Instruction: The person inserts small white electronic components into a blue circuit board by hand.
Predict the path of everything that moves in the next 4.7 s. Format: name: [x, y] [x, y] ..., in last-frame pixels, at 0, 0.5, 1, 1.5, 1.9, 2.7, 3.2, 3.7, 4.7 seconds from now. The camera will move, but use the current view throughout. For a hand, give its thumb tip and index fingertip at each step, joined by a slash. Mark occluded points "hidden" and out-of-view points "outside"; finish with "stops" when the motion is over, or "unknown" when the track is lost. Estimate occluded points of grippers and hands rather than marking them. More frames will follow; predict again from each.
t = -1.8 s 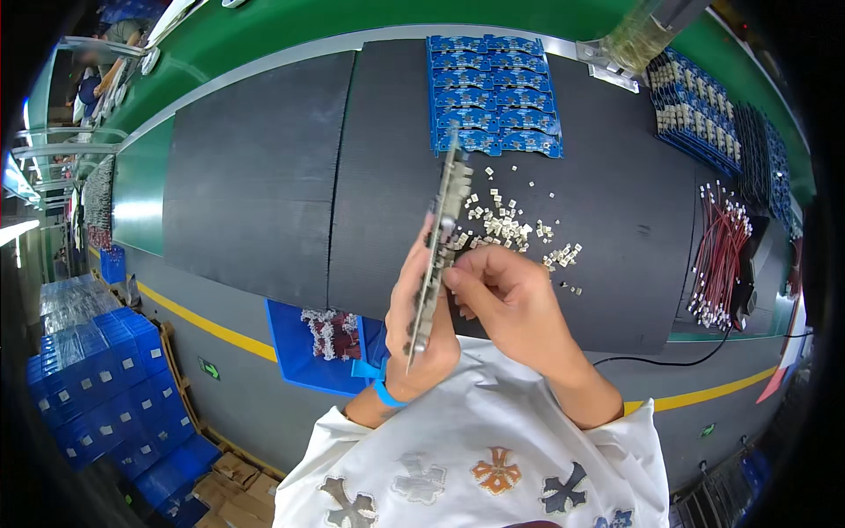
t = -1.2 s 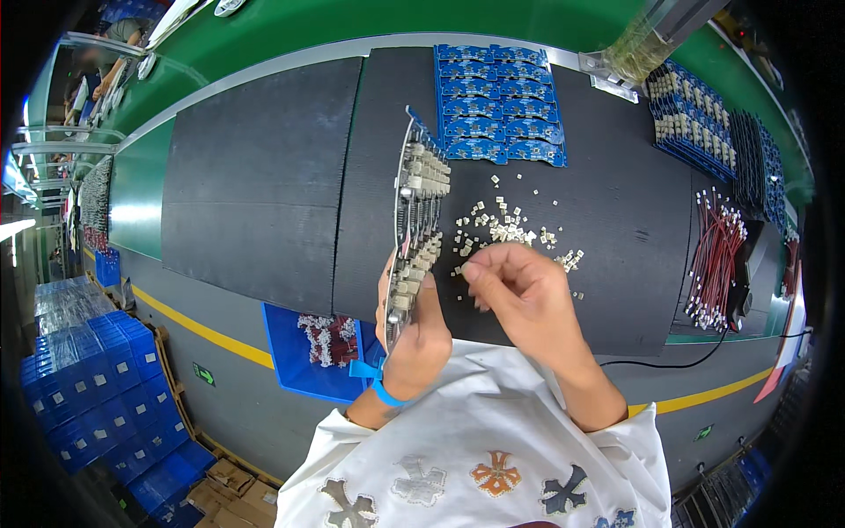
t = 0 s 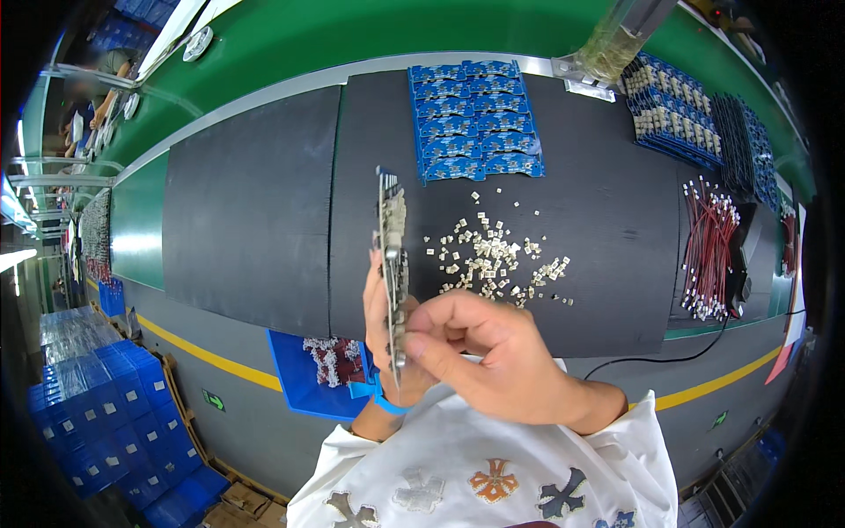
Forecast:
blue circuit board panel: [393, 271] [373, 260] [390, 286] [402, 297] [392, 294] [408, 288] [439, 287] [423, 285] [440, 288]
left hand: [443, 325]/[386, 275] [393, 289]/[359, 263] [414, 307]/[373, 286] [415, 312]/[383, 299] [411, 299]/[385, 293] [413, 298]/[406, 291] [431, 295]/[424, 285] [422, 296]/[406, 285] [424, 293]/[418, 281]
right hand: [416, 352]/[414, 341] [431, 355]/[427, 348] [467, 256]/[465, 259] [456, 259]/[457, 257] [465, 255]/[467, 249] [464, 254]/[459, 253] [465, 257]/[456, 264] [467, 261]/[461, 262] [483, 267]/[469, 265]

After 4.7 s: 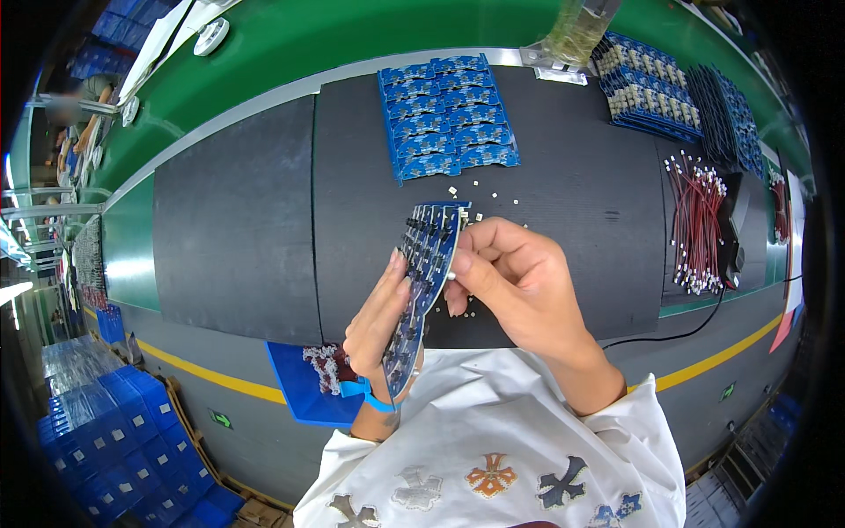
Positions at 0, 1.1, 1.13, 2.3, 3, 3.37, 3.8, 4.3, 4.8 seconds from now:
blue circuit board panel: [422, 285] [377, 293] [381, 293] [388, 280] [396, 274] [398, 272] [392, 271] stops
left hand: [407, 291]/[399, 280] [427, 346]/[369, 293] [425, 344]/[379, 293] [419, 318]/[381, 283] [418, 308]/[396, 281] [413, 308]/[395, 282] [404, 298]/[385, 271] stops
right hand: [458, 259]/[446, 260] [458, 298]/[464, 276] [458, 297]/[464, 275] [434, 287]/[437, 269] [427, 287]/[429, 263] [422, 283]/[422, 262] [419, 279]/[422, 257] [412, 284]/[409, 258] [412, 298]/[405, 271]

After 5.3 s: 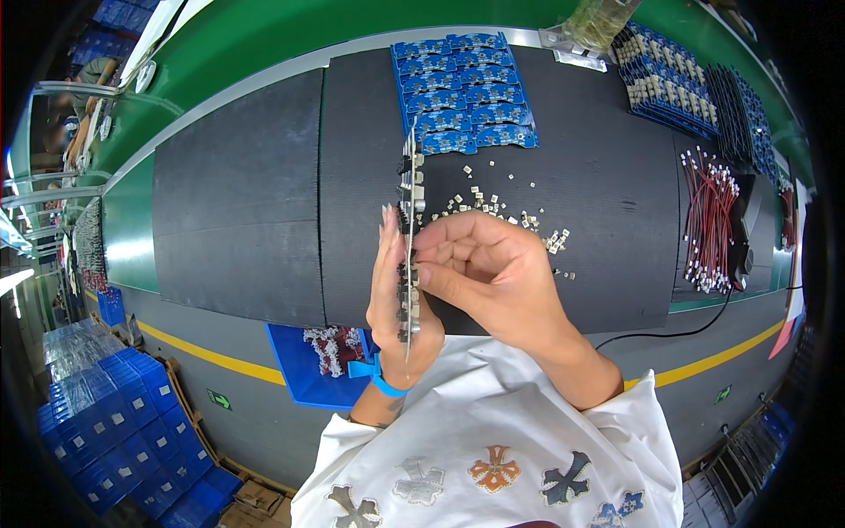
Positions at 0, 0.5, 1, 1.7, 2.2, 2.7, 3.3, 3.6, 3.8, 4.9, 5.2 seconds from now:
blue circuit board panel: [411, 246] [411, 241] [393, 240] [381, 283] [392, 288] [392, 289] [401, 289] [401, 288] [404, 289] [412, 284] [412, 283]
left hand: [409, 281]/[394, 243] [419, 275]/[397, 234] [400, 273]/[379, 236] [404, 316]/[356, 294] [398, 321]/[362, 315] [401, 314]/[383, 303] [400, 313]/[382, 304] [403, 312]/[383, 302] [406, 311]/[388, 300] [410, 303]/[392, 292] [409, 299]/[393, 289]
right hand: [423, 272]/[421, 245] [436, 286]/[428, 250] [444, 268]/[440, 237] [459, 232]/[464, 216] [457, 229]/[464, 209] [447, 243]/[452, 221] [441, 241]/[447, 219] [436, 245]/[438, 216] [439, 234]/[444, 208] [442, 253]/[444, 214] [443, 242]/[444, 201]

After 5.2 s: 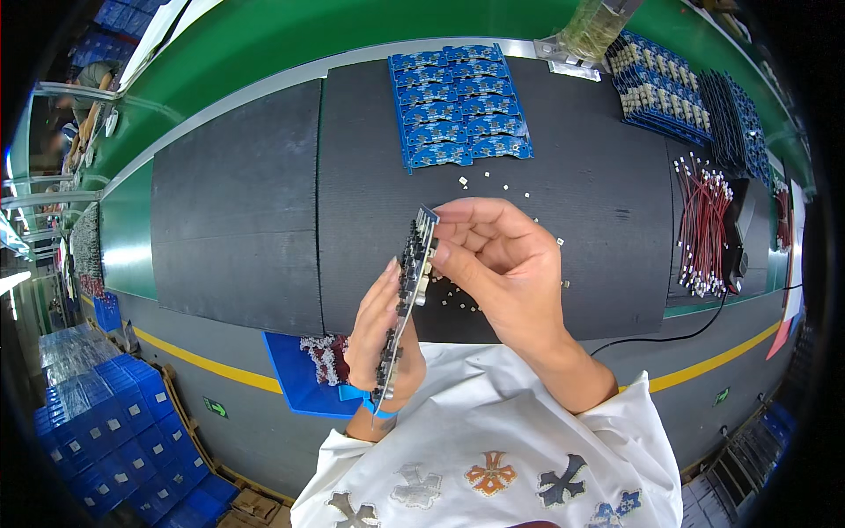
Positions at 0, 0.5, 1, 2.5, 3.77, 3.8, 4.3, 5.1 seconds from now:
blue circuit board panel: [409, 293] [410, 293] [406, 291] [655, 145] [661, 83] stops
blue circuit board panel: [459, 104] [459, 104] [459, 104] [459, 104] [459, 104] [459, 104] [450, 100] [357, 241]
left hand: [405, 309]/[390, 299] [403, 303]/[394, 288] [398, 304]/[384, 288] [413, 436]/[421, 403] outside outside [449, 383]/[454, 346] [409, 310]/[344, 250]
right hand: [439, 253]/[440, 213] [450, 269]/[444, 225] [463, 259]/[458, 223] [704, 195]/[695, 174] [626, 124]/[621, 132] [583, 123]/[584, 128] [505, 111]/[510, 104] [456, 269]/[463, 260]

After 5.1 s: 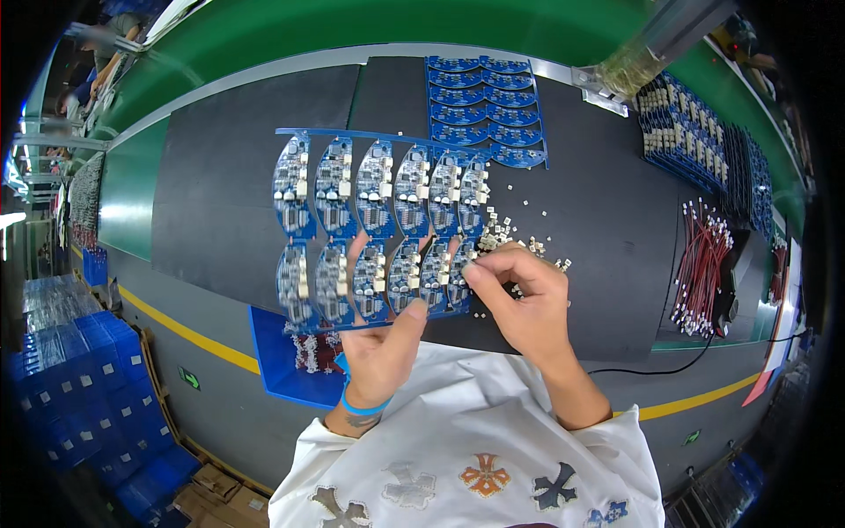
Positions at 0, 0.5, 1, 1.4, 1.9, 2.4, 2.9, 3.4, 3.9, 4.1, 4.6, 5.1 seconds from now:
blue circuit board panel: [380, 231] [444, 268] [422, 259] [400, 245] [415, 248] [427, 250] [418, 261] [401, 247] [369, 244] [351, 247] [412, 288] [403, 286]
left hand: [420, 307]/[363, 239] [445, 305]/[429, 275] [438, 303]/[421, 268] [426, 293]/[395, 249] [420, 288]/[408, 262] [423, 288]/[411, 253] [429, 296]/[407, 259] [416, 272]/[388, 244] [395, 279]/[364, 251] [374, 279]/[324, 245] [417, 298]/[396, 286] [413, 301]/[382, 292]
right hand: [470, 274]/[477, 266] [486, 281]/[491, 282] [454, 279]/[456, 279] [472, 271]/[473, 269] [464, 277]/[460, 279] [447, 297]/[442, 294] [435, 321]/[433, 312] [474, 265]/[474, 254] [440, 341]/[437, 338] [469, 270]/[468, 268] [475, 254]/[475, 261] [463, 248]/[462, 247]

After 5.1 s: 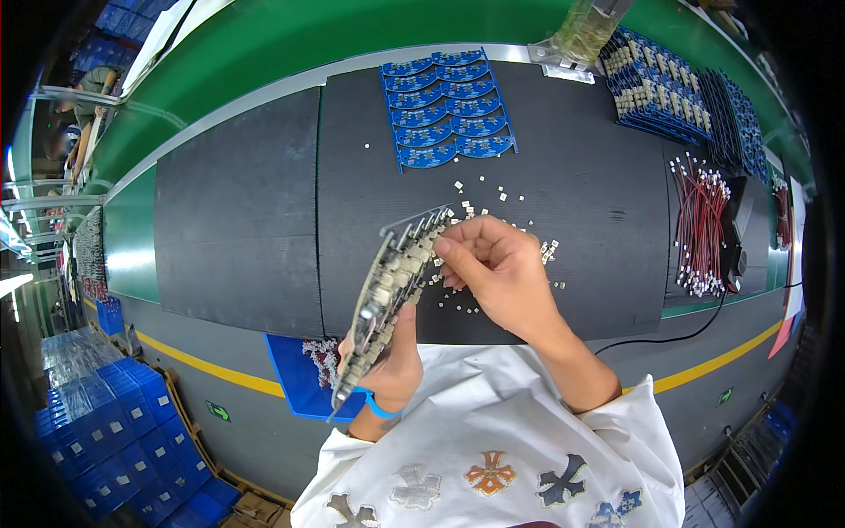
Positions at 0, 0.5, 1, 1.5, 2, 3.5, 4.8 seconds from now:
blue circuit board panel: [389, 293] [377, 290] [413, 291] [411, 289] [417, 287] [367, 261] [420, 315]
left hand: [401, 306]/[369, 301] [389, 303]/[376, 300] [409, 302]/[391, 294] [403, 298]/[395, 291] [413, 296]/[407, 279] [381, 294]/[331, 268] [422, 337]/[404, 330]
right hand: [441, 246]/[442, 245] [450, 249]/[451, 250] [437, 252]/[434, 256] [440, 250]/[432, 250] [446, 253]/[440, 246] [492, 250]/[501, 259] [483, 253]/[488, 243]

